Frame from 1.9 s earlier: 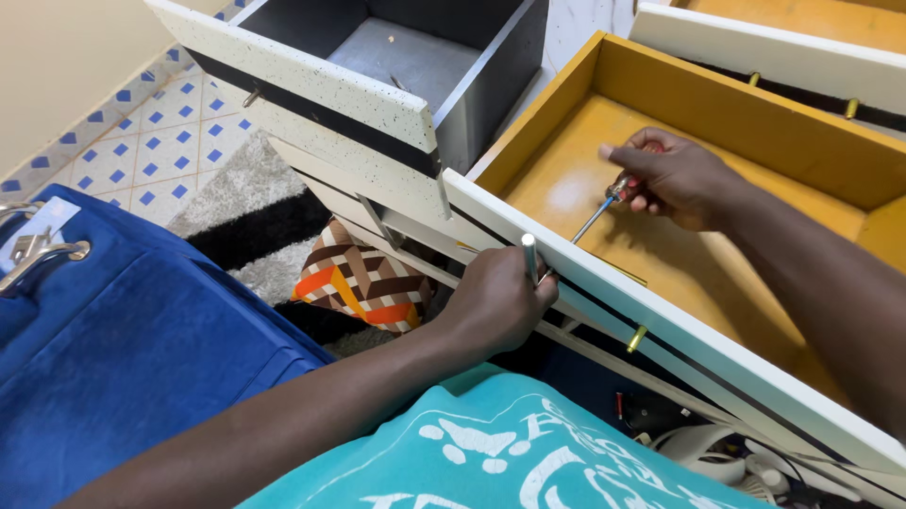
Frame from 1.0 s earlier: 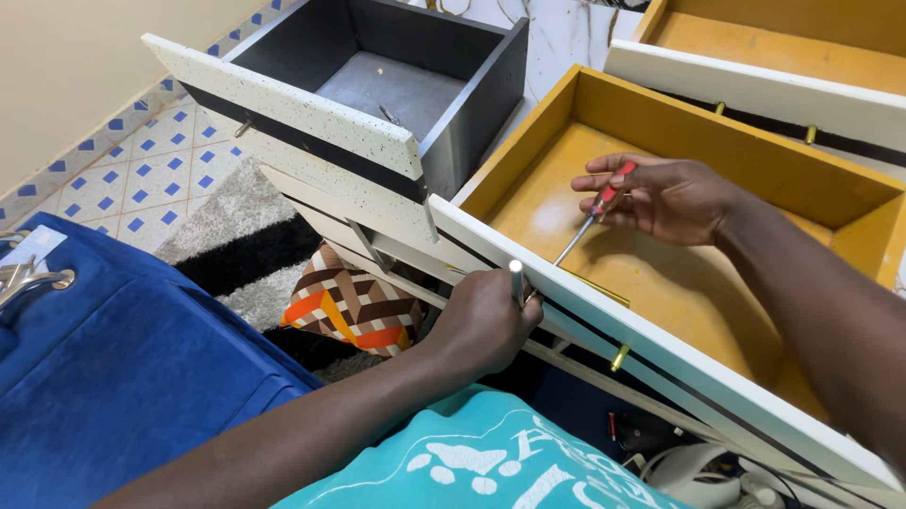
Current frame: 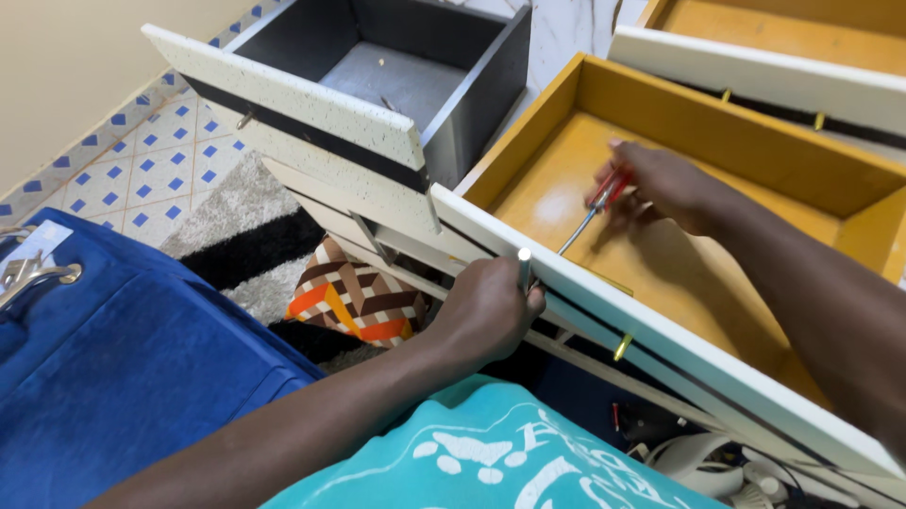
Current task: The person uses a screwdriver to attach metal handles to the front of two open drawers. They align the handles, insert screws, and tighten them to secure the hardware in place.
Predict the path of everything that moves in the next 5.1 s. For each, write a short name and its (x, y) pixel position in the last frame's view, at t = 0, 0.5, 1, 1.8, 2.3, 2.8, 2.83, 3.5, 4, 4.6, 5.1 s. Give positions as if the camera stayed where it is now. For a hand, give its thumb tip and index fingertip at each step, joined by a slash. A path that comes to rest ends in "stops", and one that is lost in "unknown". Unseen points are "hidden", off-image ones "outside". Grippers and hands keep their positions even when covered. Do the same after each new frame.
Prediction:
silver bar handle: (524, 276) (521, 281) (522, 278) (521, 274) (523, 277) (514, 276) (513, 278) (522, 279) (534, 284) (539, 291) (552, 304)
left hand: (541, 293)/(525, 298) (541, 298)/(522, 302) (541, 300)/(523, 304) (542, 296)/(518, 306) (544, 296)/(521, 295) (544, 305)/(525, 320) (545, 305)/(525, 320) (549, 309)/(528, 318) (539, 297)/(536, 301) (528, 297)/(522, 306) (518, 280)/(534, 296)
right hand: (618, 146)/(606, 184) (602, 157)/(612, 194) (597, 167)/(614, 185) (620, 159)/(596, 165) (601, 163)/(613, 197) (594, 167)/(599, 184) (595, 166)/(602, 187) (599, 161)/(610, 191) (603, 148)/(616, 171) (604, 166)/(599, 178) (621, 169)/(607, 183)

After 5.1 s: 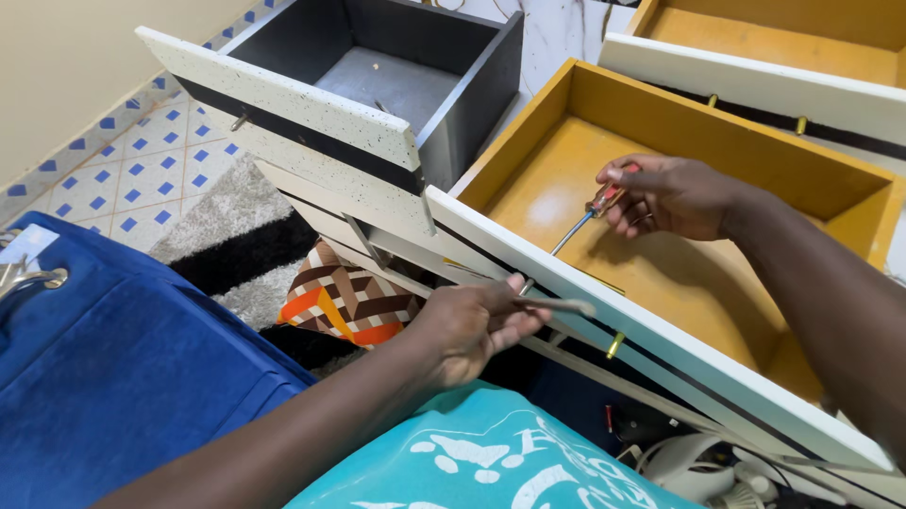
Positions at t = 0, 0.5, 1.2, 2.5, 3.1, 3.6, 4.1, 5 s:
silver bar handle: (546, 303) (555, 339) (513, 306) (535, 330) (518, 301) (532, 299) (526, 323) (510, 277)
left hand: (513, 279)/(529, 296) (527, 293)/(521, 297) (513, 320)/(478, 338) (521, 306)/(514, 310) (510, 279)/(525, 296) (508, 302)/(492, 300) (526, 300)/(518, 317) (509, 308)/(518, 300)
right hand: (613, 170)/(600, 183) (601, 183)/(599, 194) (599, 177)/(602, 191) (589, 181)/(593, 197) (591, 179)/(596, 195) (586, 183)/(588, 207) stops

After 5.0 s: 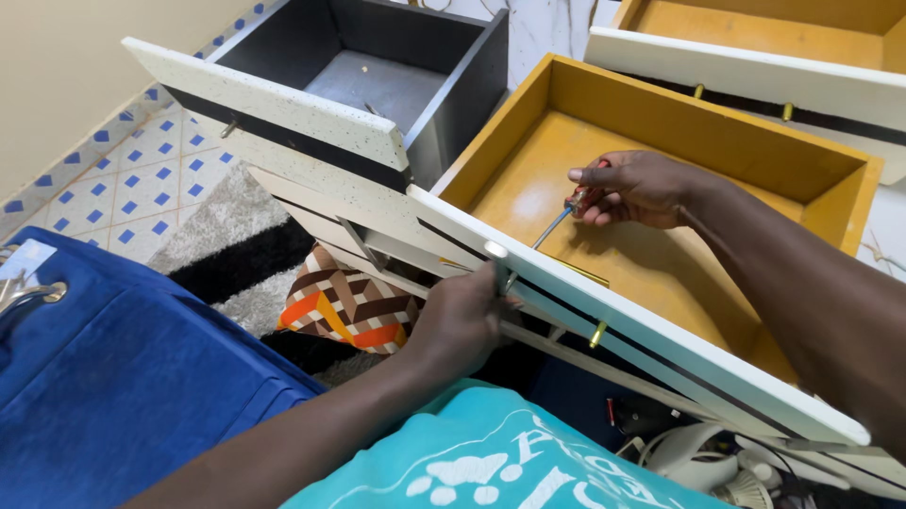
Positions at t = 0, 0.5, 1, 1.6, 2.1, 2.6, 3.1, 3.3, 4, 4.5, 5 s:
silver bar handle: (500, 271) (535, 300) (504, 291) (473, 278) (506, 286) (535, 327) (498, 303) (500, 302) (518, 299) (530, 325) (504, 299)
left hand: (500, 302)/(509, 294) (491, 287)/(522, 295) (507, 295)/(514, 283) (498, 285)/(506, 302) (502, 308)/(519, 325) (511, 291)/(508, 306) (498, 316)/(510, 327) (496, 274)/(509, 292) (493, 315)/(497, 332) (504, 287)/(506, 307) (513, 296)/(506, 330)

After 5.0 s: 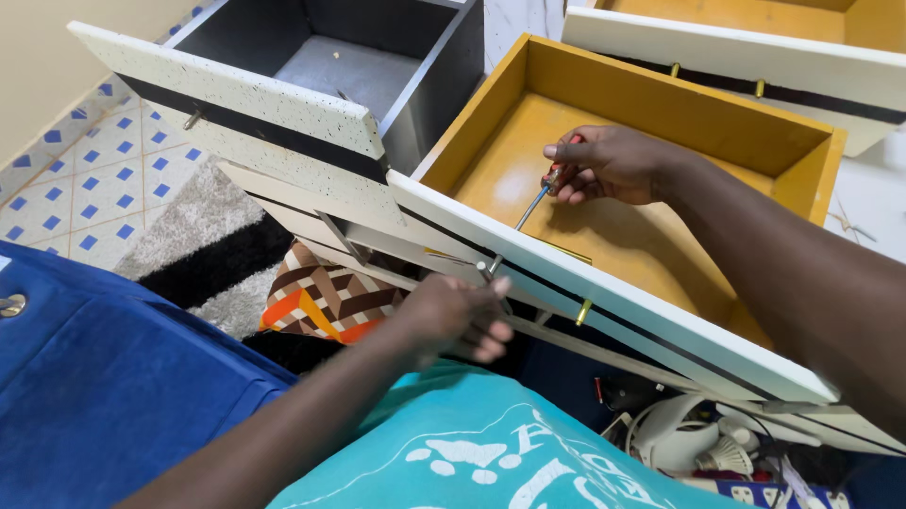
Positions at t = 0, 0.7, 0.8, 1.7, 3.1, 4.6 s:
red-handled screwdriver: (548, 184) (551, 184) (564, 156) (562, 178) (648, 380) (630, 369)
silver bar handle: (494, 287) (447, 255) (450, 255) (452, 256) (550, 308) (547, 304)
left hand: (503, 284)/(497, 319) (505, 280)/(495, 288) (504, 282)/(496, 291) (494, 273)/(504, 280) (507, 313)/(525, 282) (567, 329)/(611, 279)
right hand: (552, 153)/(561, 165) (559, 147)/(563, 161) (592, 117)/(586, 130) (534, 206)/(522, 195) (596, 345)/(605, 336) (595, 339)/(609, 326)

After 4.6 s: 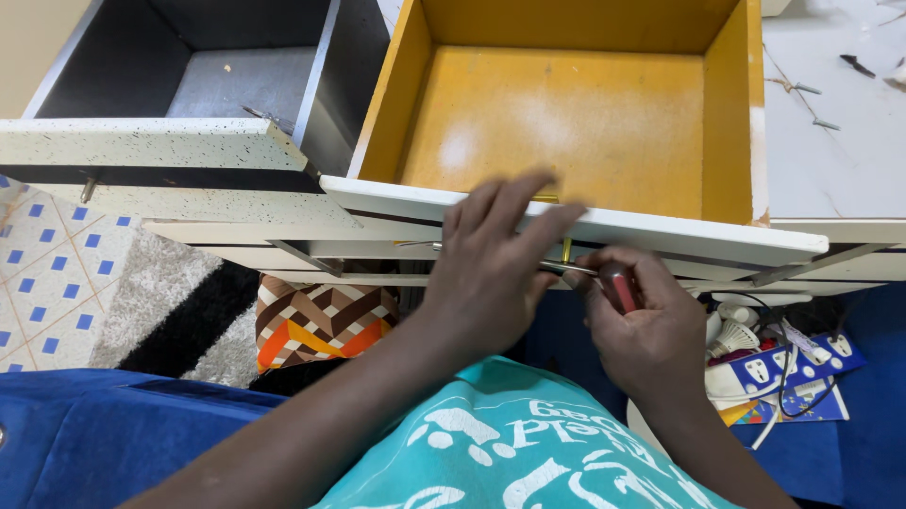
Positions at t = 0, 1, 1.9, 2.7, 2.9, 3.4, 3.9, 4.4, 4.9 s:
red-handled screwdriver: (621, 297) (631, 296) (604, 314) (598, 288) (743, 264) (619, 97) (583, 136) (571, 142) (581, 145)
left hand: (544, 278)/(571, 211) (575, 276)/(558, 211) (549, 266)/(559, 286) (524, 251)/(547, 276) (545, 256)/(557, 275) (570, 252)/(590, 264) (565, 250)/(582, 263) (566, 257)/(580, 267) (567, 263)/(583, 256)
right hand: (577, 278)/(588, 260) (576, 285)/(582, 272) (577, 247)/(561, 250) (554, 241)/(550, 250) (632, 193)/(634, 219) outside/(623, 29) (579, 61)/(568, 84) (573, 93)/(573, 86) (573, 95)/(581, 85)

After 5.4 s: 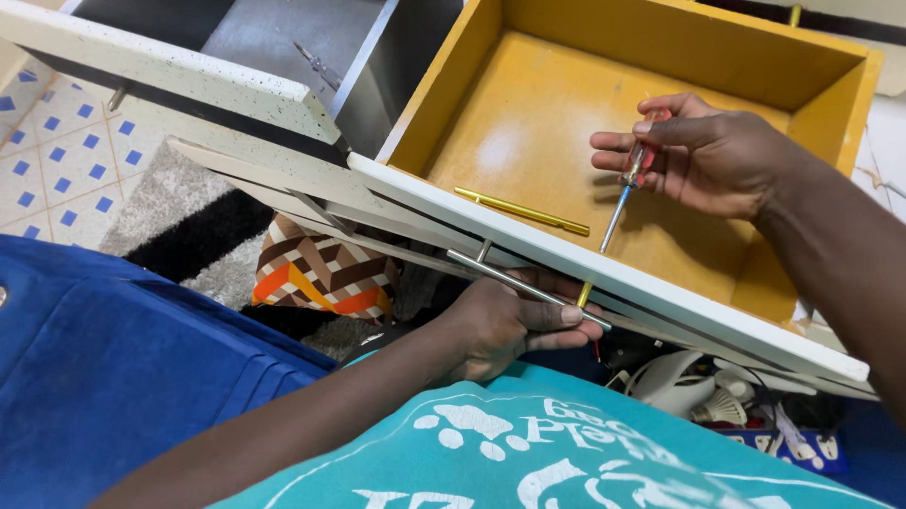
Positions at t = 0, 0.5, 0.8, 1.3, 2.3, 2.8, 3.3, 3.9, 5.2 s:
red-handled screwdriver: (630, 181) (627, 182) (623, 177) (620, 174) (629, 183) (628, 177) (631, 182) (632, 178) (810, 18)
left hand: (571, 308)/(584, 296) (573, 311)/(582, 298) (570, 307)/(576, 296) (577, 309)/(571, 320) (563, 327)/(569, 250) (562, 325)/(568, 244) (562, 318)/(568, 243) (560, 318)/(566, 241) (481, 203)/(496, 230)
right hand: (645, 126)/(645, 105) (643, 133)/(637, 106) (637, 115)/(635, 110) (639, 131)/(621, 99) (615, 138)/(636, 137) (612, 131)/(627, 141) (645, 121)/(628, 131) (622, 107)/(641, 148) (771, 69)/(816, 30)

